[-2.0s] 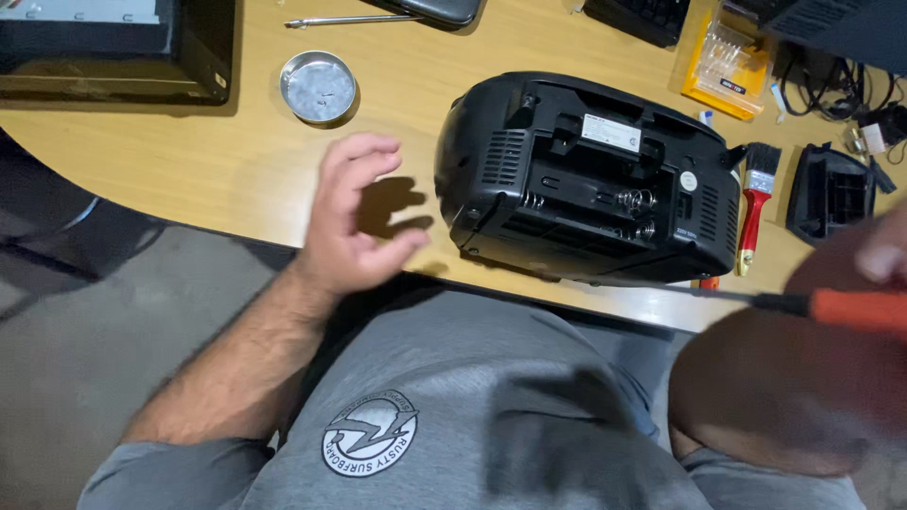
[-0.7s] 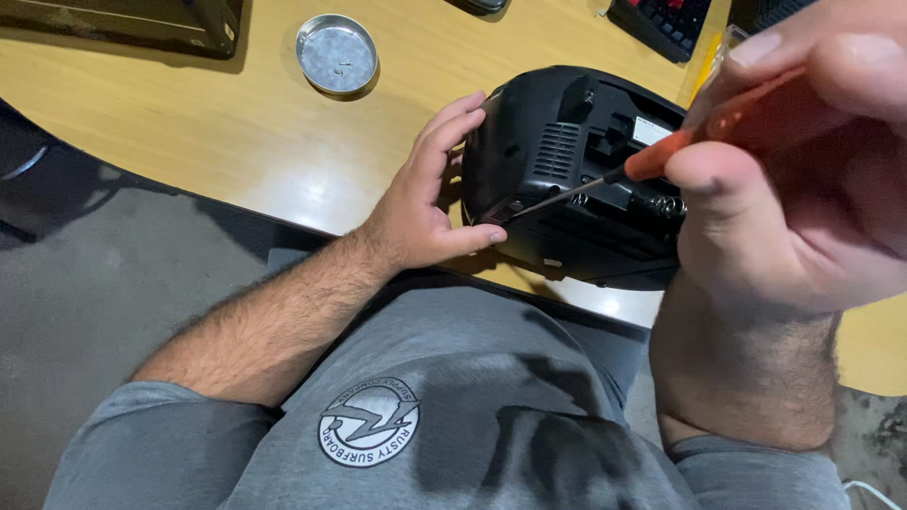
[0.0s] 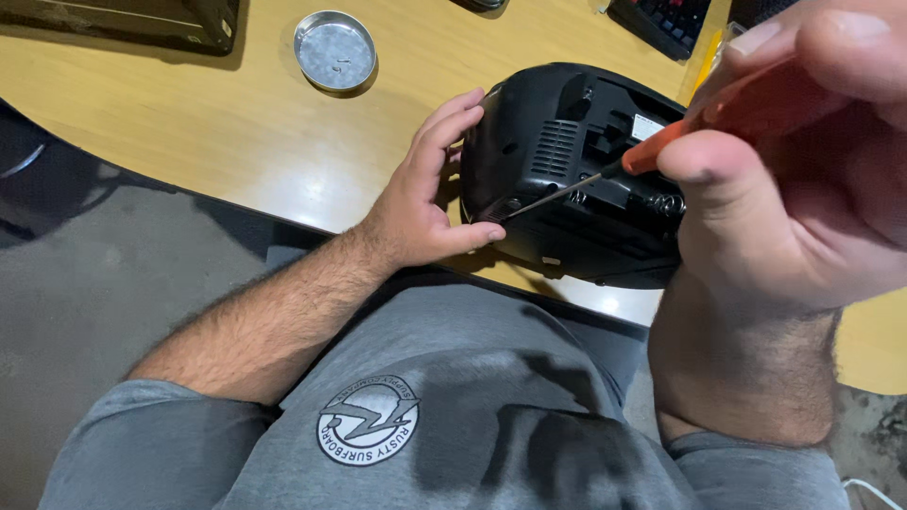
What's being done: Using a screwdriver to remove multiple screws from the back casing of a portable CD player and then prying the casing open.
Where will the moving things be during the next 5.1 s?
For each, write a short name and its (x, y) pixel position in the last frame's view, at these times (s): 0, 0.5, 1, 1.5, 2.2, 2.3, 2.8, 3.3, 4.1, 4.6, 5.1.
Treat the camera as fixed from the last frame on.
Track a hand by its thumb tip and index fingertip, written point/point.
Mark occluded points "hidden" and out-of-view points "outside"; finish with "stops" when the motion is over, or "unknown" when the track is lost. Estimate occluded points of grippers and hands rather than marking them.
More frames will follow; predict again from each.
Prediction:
orange-handled screwdriver: (649, 154) (640, 167) (605, 165) (580, 175) (593, 170) (597, 170) (647, 131) (644, 142) (655, 131) stops
right hand: (687, 151)/(828, 41) (824, 157)/(795, 98) (853, 72)/(815, 78) (890, 58)/(734, 116) (904, 43)/(777, 38) outside/(783, 79) (850, 69)/(830, 24) (807, 109)/(820, 50) (883, 72)/(822, 25) (862, 75)/outside (884, 68)/(839, 20)

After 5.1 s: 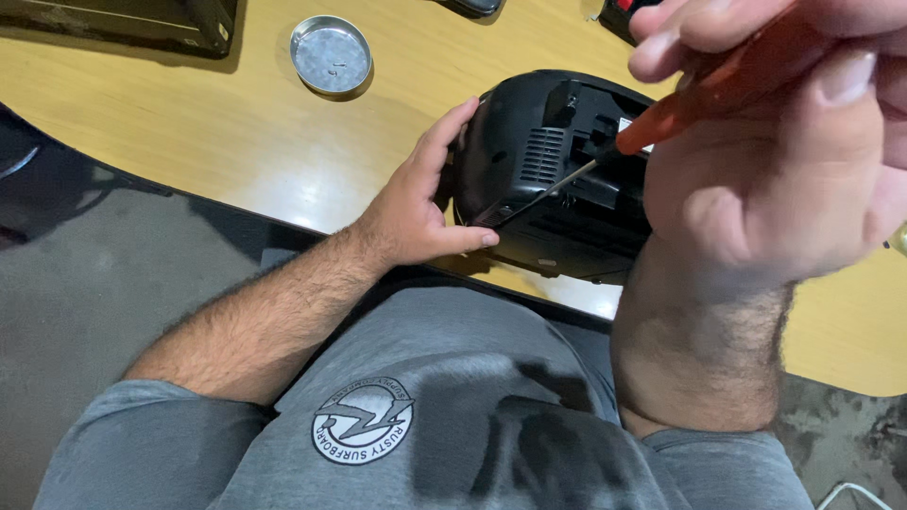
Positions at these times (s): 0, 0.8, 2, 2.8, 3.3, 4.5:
right hand: (847, 78)/(806, 33) (839, 70)/(778, 28) (873, 83)/outside (797, 93)/(788, 8) (741, 91)/(787, 12) (787, 109)/outside

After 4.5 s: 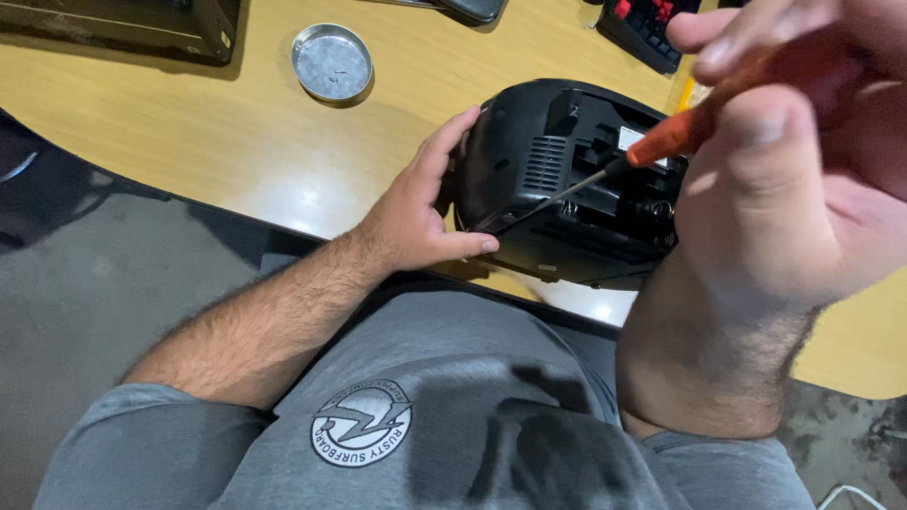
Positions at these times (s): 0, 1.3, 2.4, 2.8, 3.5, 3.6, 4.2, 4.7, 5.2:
orange-handled screwdriver: (653, 146) (679, 157) (659, 157) (655, 159) (647, 143) (649, 150) stops
right hand: (784, 122)/(813, 17) (829, 137)/(838, 38) (785, 145)/(852, 25) (769, 155)/(845, 35) (705, 142)/(822, 27) (692, 142)/(823, 29) (755, 157)/(825, 60) (780, 184)/(816, 67) (772, 171)/(786, 53)

